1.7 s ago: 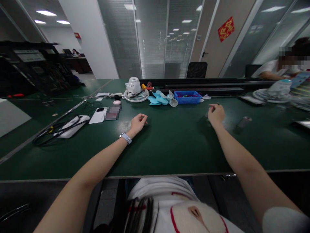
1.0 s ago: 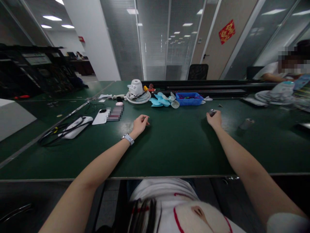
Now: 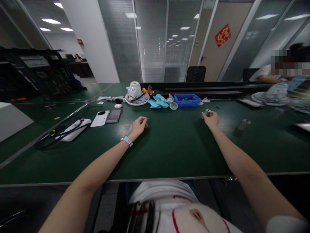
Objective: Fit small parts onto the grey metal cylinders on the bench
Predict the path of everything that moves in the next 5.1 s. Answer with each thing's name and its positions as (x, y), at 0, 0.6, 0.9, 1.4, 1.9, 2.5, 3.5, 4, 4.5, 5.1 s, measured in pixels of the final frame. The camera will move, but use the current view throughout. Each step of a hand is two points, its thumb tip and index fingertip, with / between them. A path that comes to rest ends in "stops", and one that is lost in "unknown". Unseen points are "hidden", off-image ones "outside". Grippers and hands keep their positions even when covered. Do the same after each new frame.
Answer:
grey metal cylinder: (208, 113) (160, 126) (159, 128) (159, 127) (190, 112) (207, 115) stops
left hand: (146, 119)/(147, 119) (158, 122)/(155, 116) (160, 124)/(157, 116) (153, 124)/(149, 115) (145, 117)/(142, 113) (141, 119)/(141, 117) stops
right hand: (201, 113)/(206, 112) (155, 132)/(157, 126) (155, 132)/(158, 127) (155, 132)/(157, 126) (185, 114)/(190, 110) (199, 112)/(209, 106) (160, 128)/(155, 126) (195, 110)/(191, 107) (210, 109)/(209, 108) (209, 109)/(209, 109)

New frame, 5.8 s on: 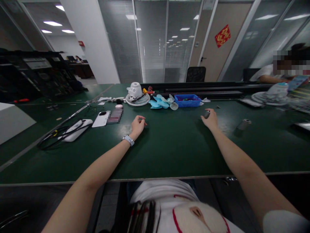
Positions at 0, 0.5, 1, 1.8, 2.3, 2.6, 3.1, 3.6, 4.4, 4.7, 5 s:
grey metal cylinder: (207, 114) (208, 114) (209, 114) (161, 126) (159, 127) (159, 127) (213, 114) (211, 116) stops
left hand: (143, 121)/(144, 119) (143, 121)/(144, 119) (144, 121)/(144, 119) (159, 124)/(161, 121) (154, 125)/(153, 121) (154, 127)/(154, 123) (144, 119)/(144, 118) (145, 119)/(145, 119) stops
right hand: (202, 116)/(206, 110) (203, 116)/(208, 109) (204, 115)/(211, 114) (158, 132)/(159, 126) (157, 132)/(159, 127) (157, 133)/(158, 127) (207, 114)/(213, 112) (173, 121)/(172, 114) (201, 108)/(195, 105) (213, 111)/(209, 109) (214, 111)/(210, 109)

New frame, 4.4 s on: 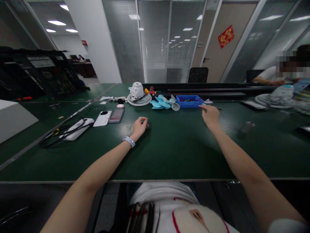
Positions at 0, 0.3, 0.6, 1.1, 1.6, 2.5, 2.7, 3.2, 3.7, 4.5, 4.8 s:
grey metal cylinder: (213, 117) (213, 117) (213, 117) (213, 117) (213, 117) (216, 116) (216, 116) (176, 117) (162, 127) (165, 127) (179, 120)
left hand: (147, 120)/(147, 119) (147, 120)/(147, 119) (147, 120)/(147, 119) (147, 120)/(147, 119) (147, 120)/(147, 119) (147, 120)/(148, 120) (147, 120)/(148, 120) (151, 120)/(151, 120) (161, 124)/(162, 124) (155, 128)/(157, 127) (153, 123)/(155, 124)
right hand: (203, 110)/(198, 106) (216, 112)/(211, 110) (217, 113)/(212, 110) (218, 112)/(213, 109) (218, 112)/(213, 109) (211, 116)/(217, 116) (211, 116)/(217, 116) (173, 119)/(176, 117) (158, 132)/(160, 127) (161, 132)/(164, 127) (175, 122)/(178, 119)

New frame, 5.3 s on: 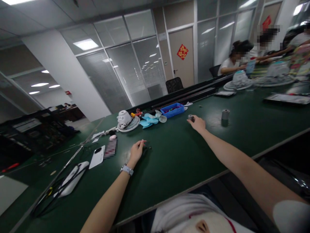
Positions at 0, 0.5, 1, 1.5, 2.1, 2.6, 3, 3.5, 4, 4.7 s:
grey metal cylinder: (191, 118) (189, 119) (189, 119) (189, 119) (190, 118) (191, 118) (191, 118) (159, 137) (153, 144) (179, 119)
left hand: (143, 140)/(146, 142) (139, 140)/(142, 142) (140, 140)/(143, 143) (140, 140)/(143, 143) (135, 142)/(134, 141) (136, 143)/(134, 142) (136, 143)/(135, 142) (152, 142)/(152, 139) (150, 140)/(152, 139) (144, 141)/(147, 142)
right hand: (188, 120)/(192, 116) (150, 151)/(147, 150) (180, 116)/(178, 115) (189, 115)/(189, 114) (188, 120)/(191, 118) (188, 120)/(191, 118) (188, 120)/(192, 117) (159, 142)/(159, 135) (153, 151)/(152, 143) (175, 123)/(178, 118)

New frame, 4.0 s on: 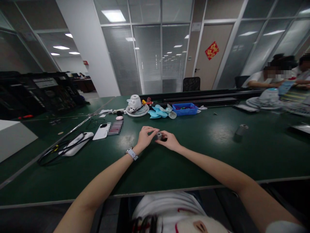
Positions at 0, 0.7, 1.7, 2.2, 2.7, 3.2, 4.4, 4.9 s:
grey metal cylinder: (159, 136) (191, 119) (206, 123) (206, 123) (206, 123) (207, 122) (208, 122) (176, 126)
left hand: (157, 131)/(158, 130) (150, 130)/(152, 132) (149, 129)/(150, 133) (149, 130)/(151, 133) (149, 130)/(151, 133) (146, 129)/(147, 130) (145, 130)/(146, 129) (152, 130)/(151, 128)
right hand: (156, 142)/(157, 135) (185, 122)/(189, 118) (156, 145)/(150, 144) (208, 117)/(203, 114) (208, 118)/(204, 116) (202, 125)/(208, 118) (202, 123)/(208, 120) (173, 128)/(176, 123)

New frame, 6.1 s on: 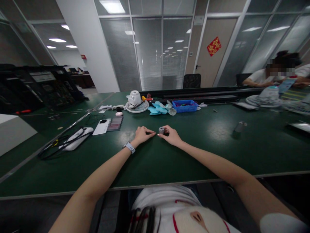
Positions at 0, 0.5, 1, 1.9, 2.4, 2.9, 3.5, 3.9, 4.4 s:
grey metal cylinder: (162, 131) (210, 119) (209, 120) (209, 120) (209, 120) (209, 120) (209, 120) (211, 120) (171, 123)
left hand: (155, 134)/(154, 133) (151, 128)/(152, 129) (145, 125)/(146, 126) (146, 126)/(147, 127) (147, 126)/(147, 127) (146, 126)/(146, 127) (146, 126)/(146, 127) (146, 126)/(146, 127) (150, 126)/(150, 124)
right hand: (158, 136)/(160, 130) (205, 119)/(211, 117) (165, 129)/(162, 123) (214, 112)/(210, 110) (211, 115)/(207, 112) (210, 115)/(209, 113) (208, 116)/(212, 117) (206, 119)/(212, 119) (168, 124)/(171, 120)

